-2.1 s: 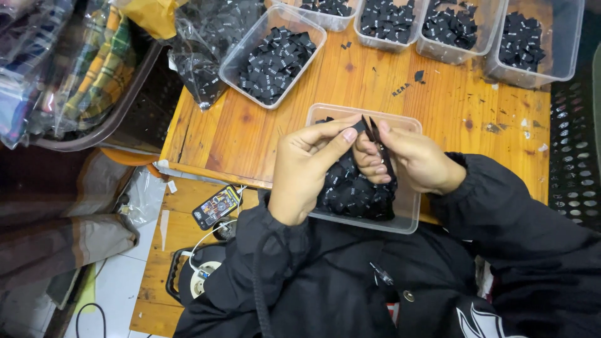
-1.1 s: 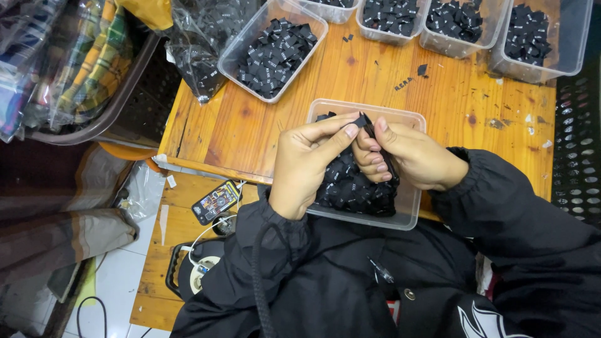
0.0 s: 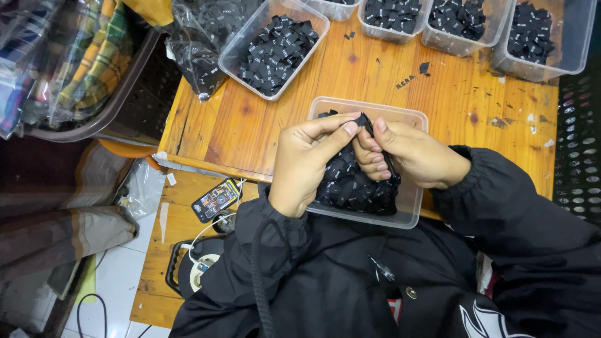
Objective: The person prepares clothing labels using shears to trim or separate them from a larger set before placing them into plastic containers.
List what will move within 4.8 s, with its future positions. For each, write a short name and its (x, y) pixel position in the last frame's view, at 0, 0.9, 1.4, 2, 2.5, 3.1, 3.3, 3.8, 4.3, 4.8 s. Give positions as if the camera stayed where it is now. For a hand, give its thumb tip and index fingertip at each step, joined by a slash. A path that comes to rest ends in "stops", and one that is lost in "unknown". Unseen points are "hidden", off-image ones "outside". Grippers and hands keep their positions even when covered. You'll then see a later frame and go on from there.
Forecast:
black thread snips: (379, 145) (380, 146) (380, 146) (381, 146) (378, 146) (401, 112) (401, 109) (458, 64) (319, 6) (426, 48)
small black clothing label: (361, 121) (361, 123) (362, 123) (362, 123) (359, 121) (362, 130) (358, 130) (394, 69) hidden hidden
left hand: (354, 124)/(354, 112) (355, 125)/(355, 115) (355, 126)/(355, 114) (355, 127)/(355, 115) (352, 122)/(354, 112) (357, 127)/(362, 116) (345, 116)/(366, 121) (273, 119)/(305, 121) (210, 86)/(224, 91) (210, 163)/(201, 164)
right hand: (372, 115)/(373, 153) (374, 114)/(377, 154) (374, 115)/(377, 155) (374, 116)/(378, 155) (375, 117)/(370, 156) (369, 124)/(366, 116) (370, 121)/(367, 117) (409, 64)/(408, 59) (296, 16)/(300, 19) (398, 48)/(396, 51)

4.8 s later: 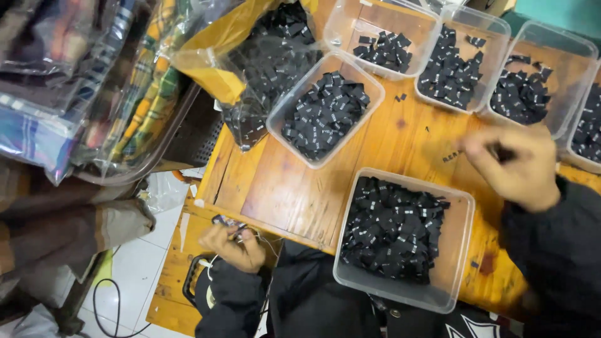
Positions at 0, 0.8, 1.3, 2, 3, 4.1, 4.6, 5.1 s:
black thread snips: (498, 152) hidden hidden (510, 158) hidden hidden (482, 217) (461, 227)
small black clothing label: hidden hidden hidden hidden hidden (430, 245) (435, 232) (418, 240)
left hand: (245, 232)/(235, 230) (286, 226)/(283, 212) (284, 247)/(285, 240) (276, 256)/(293, 263) (373, 226)/(375, 203) (423, 250)/(419, 234) (417, 249)/(420, 223) (416, 249)/(400, 208)
right hand: (464, 144)/(460, 143) (483, 151)/(482, 170) (487, 139)/(482, 163) (499, 143)/(500, 168) (416, 198)/(391, 187) (466, 278)/(440, 263) (441, 222)/(444, 222) (423, 245)/(424, 241)

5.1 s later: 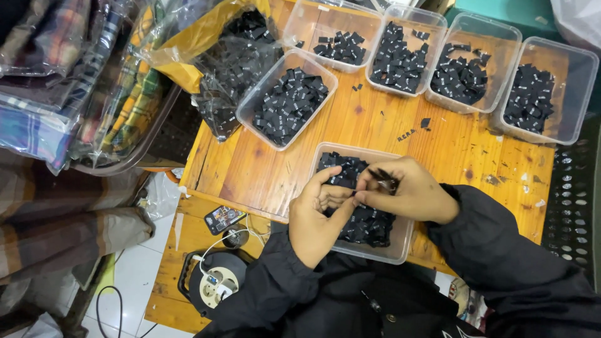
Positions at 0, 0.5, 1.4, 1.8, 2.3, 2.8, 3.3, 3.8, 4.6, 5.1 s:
black thread snips: (386, 180) (379, 173) (370, 191) (372, 192) (371, 193) (371, 192) (372, 193) (371, 192) (381, 170) (379, 169)
small black clothing label: (354, 193) (353, 187) (351, 183) stops
left hand: (354, 202)/(340, 168) (350, 191)/(350, 186) (349, 186)/(349, 179) (350, 187)/(350, 179) (349, 186)/(349, 181) (349, 187)/(349, 182) (351, 190)/(351, 183) (351, 189)/(351, 181) (350, 184)/(351, 179) (347, 187)/(339, 169)
right hand: (358, 197)/(358, 193) (356, 185)/(356, 183) (362, 172)/(368, 202) (359, 172)/(370, 200) (358, 174)/(367, 202) (359, 175)/(369, 202) (359, 175)/(372, 203) (359, 175)/(372, 203) (356, 189)/(354, 176) (359, 177)/(357, 177)

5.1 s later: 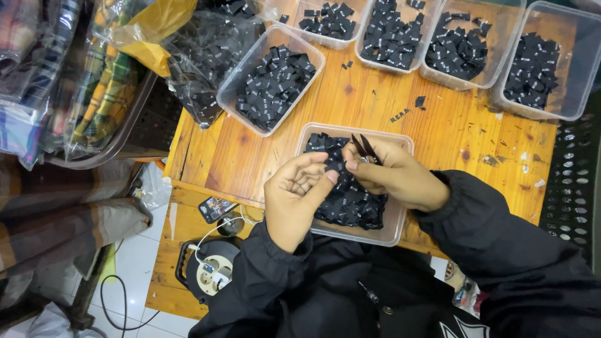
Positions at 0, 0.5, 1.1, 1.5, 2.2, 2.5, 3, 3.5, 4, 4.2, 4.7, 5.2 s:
black thread snips: (367, 154) (366, 159) (365, 158) (365, 173) (356, 185) (355, 185) (355, 182) (356, 179) (356, 181) (356, 181) (355, 162) (367, 162)
small black clothing label: (341, 167) (338, 171) (339, 166) (333, 171) (339, 179) (339, 180) (339, 178) (341, 175) (340, 175) (340, 176) (334, 167) (336, 176)
left hand: (334, 175)/(325, 155) (337, 176)/(322, 152) (347, 178)/(342, 165) (333, 173)/(335, 175) (340, 185)/(339, 186) (340, 186)/(339, 187) (338, 184)/(340, 184) (343, 178)/(341, 175) (341, 180)/(341, 178) (340, 179)/(341, 177) (331, 172)/(333, 167) (333, 176)/(332, 171)
right hand: (347, 163)/(345, 164) (340, 171)/(339, 167) (345, 171)/(345, 172) (359, 146)/(342, 187) (342, 167)/(360, 198) (341, 171)/(364, 200) (342, 170)/(364, 200) (345, 164)/(358, 200) (344, 163)/(363, 194) (344, 164)/(363, 194) (350, 167)/(343, 186) (341, 180)/(337, 179)

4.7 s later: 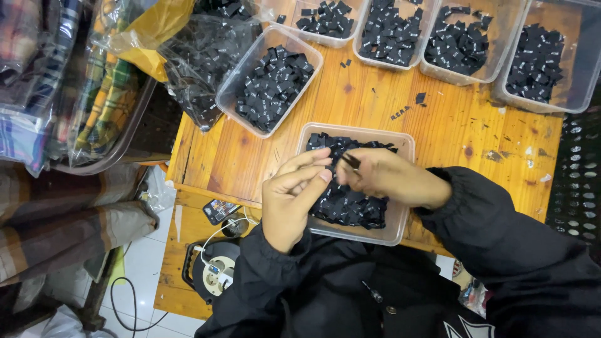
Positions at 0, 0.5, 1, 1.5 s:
black thread snips: (353, 162) (365, 162) (366, 157) (365, 155)
right hand: (347, 168)/(342, 187) (339, 181)/(335, 179) (343, 163)/(336, 164) (348, 160)/(338, 164)

